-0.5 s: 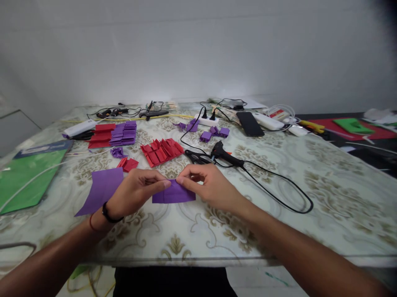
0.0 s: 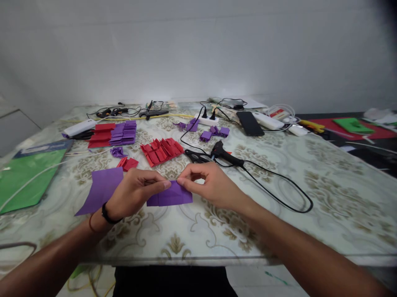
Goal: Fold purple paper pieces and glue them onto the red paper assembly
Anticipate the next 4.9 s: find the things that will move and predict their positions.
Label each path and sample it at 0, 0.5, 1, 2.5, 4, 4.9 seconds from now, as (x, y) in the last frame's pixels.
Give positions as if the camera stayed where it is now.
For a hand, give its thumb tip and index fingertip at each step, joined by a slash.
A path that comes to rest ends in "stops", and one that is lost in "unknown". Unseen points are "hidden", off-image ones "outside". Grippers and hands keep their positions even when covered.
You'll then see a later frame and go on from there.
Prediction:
folded purple paper piece: (171, 194) (168, 193) (167, 195) (170, 196) (176, 186) (174, 191)
left hand: (170, 183)/(167, 192) (172, 186)/(173, 192) (169, 182)/(157, 198) (170, 185)/(166, 197) (169, 183)/(166, 185) (166, 178)/(165, 181)

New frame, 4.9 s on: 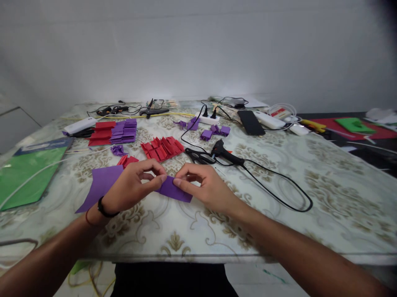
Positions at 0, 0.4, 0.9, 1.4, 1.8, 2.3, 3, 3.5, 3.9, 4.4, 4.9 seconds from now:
folded purple paper piece: (174, 189) (177, 187) (190, 163) (167, 166) (171, 176) (176, 187) (176, 190) (179, 191) (181, 192) (177, 192) (176, 192)
left hand: (167, 177)/(165, 180) (164, 177)/(162, 179) (162, 173)/(159, 179) (174, 176)/(173, 189) (169, 174)/(170, 188) (173, 182)/(173, 188) (164, 176)/(169, 177) (166, 177)/(165, 178) (165, 180)/(165, 183) (159, 174)/(165, 180) (171, 178)/(170, 176)
right hand: (173, 181)/(174, 187) (176, 178)/(178, 183) (192, 155)/(195, 161) (175, 179)/(171, 178) (180, 172)/(174, 167) (175, 179)/(173, 175) (181, 178)/(175, 180) (176, 179)/(172, 176) (185, 176)/(178, 183) (176, 181)/(179, 174) (173, 180)/(173, 179)

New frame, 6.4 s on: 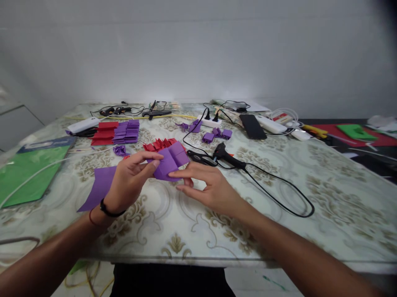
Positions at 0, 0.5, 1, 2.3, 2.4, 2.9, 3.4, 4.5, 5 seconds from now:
folded purple paper piece: (171, 161) (180, 172) (181, 166) (176, 180) (173, 186) (172, 186) (172, 187) (172, 164) (174, 166)
left hand: (159, 163)/(162, 160) (171, 178)/(175, 172) (173, 180)/(177, 174) (178, 185)/(171, 167) (176, 183)/(170, 160) (175, 183)/(171, 185) (174, 180)/(168, 188) (170, 173)/(159, 159) (173, 181)/(169, 176)
right hand: (178, 187)/(167, 177) (178, 187)/(172, 184) (179, 176)/(181, 182) (172, 191)/(173, 160) (173, 189)/(174, 160) (175, 179)/(177, 185) (175, 180)/(180, 190) (179, 175)/(181, 160) (184, 177)/(179, 176)

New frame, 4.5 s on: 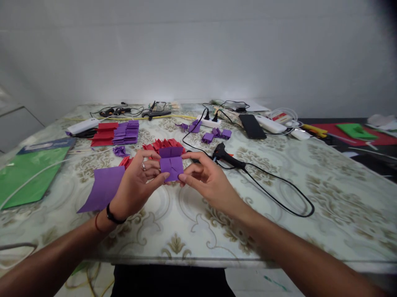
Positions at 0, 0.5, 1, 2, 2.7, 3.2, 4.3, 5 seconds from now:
folded purple paper piece: (171, 165) (173, 167) (177, 168) (177, 172) (177, 169) (172, 171) (173, 176) (169, 181)
left hand: (170, 174)/(159, 160) (172, 182)/(168, 177) (172, 179)/(177, 176) (171, 182)/(175, 188) (173, 182)/(161, 173) (175, 181)/(176, 183) (172, 181)/(157, 190) (173, 182)/(179, 182)
right hand: (179, 176)/(180, 161) (183, 178)/(179, 176) (183, 177)/(180, 175) (187, 184)/(182, 184) (178, 179)/(189, 167) (177, 183)/(178, 153) (172, 184)/(184, 190) (179, 177)/(182, 163)

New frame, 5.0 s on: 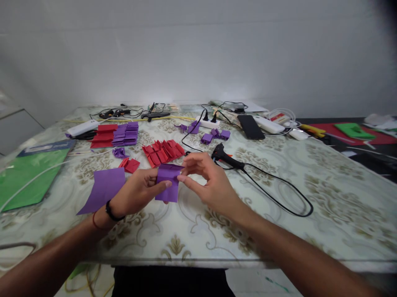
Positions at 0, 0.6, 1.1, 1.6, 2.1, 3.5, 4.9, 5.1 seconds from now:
folded purple paper piece: (168, 182) (171, 174) (170, 174) (171, 176) (171, 178) (171, 179) (182, 182) (184, 183)
left hand: (173, 183)/(178, 183) (169, 180)/(172, 170) (163, 180)/(174, 179) (170, 180)/(172, 185) (164, 181)/(167, 178) (163, 184)/(171, 169) (167, 183)/(173, 177) (169, 185)/(174, 180)
right hand: (178, 178)/(181, 164) (183, 174)/(174, 163) (179, 180)/(175, 179) (178, 179)/(178, 187) (182, 182)/(171, 164) (181, 177)/(178, 181) (178, 178)/(172, 174) (180, 181)/(173, 172)

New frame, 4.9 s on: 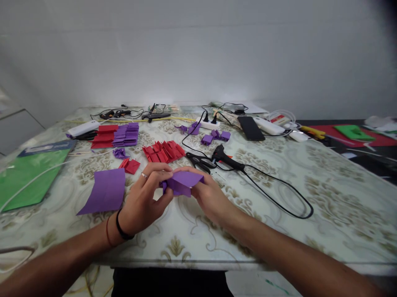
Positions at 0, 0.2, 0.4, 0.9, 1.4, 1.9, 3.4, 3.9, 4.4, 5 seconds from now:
folded purple paper piece: (182, 183) (184, 184) (186, 184) (186, 200) (180, 190) (174, 188) (176, 196) (173, 187) (174, 188) (175, 190)
left hand: (167, 184)/(173, 178) (169, 186)/(174, 181) (169, 194)/(176, 182) (185, 197)/(189, 190) (181, 188)/(181, 196) (176, 186)/(174, 189) (175, 184)/(175, 189) (172, 183)/(170, 187) (170, 179)/(171, 188) (174, 187)/(173, 186)
right hand: (178, 179)/(172, 175) (180, 182)/(173, 173) (183, 178)/(175, 170) (177, 190)/(170, 180) (185, 182)/(172, 169) (188, 171)/(175, 170) (175, 180)/(174, 185) (174, 181)/(178, 182) (177, 176)/(178, 180) (176, 180)/(178, 182)

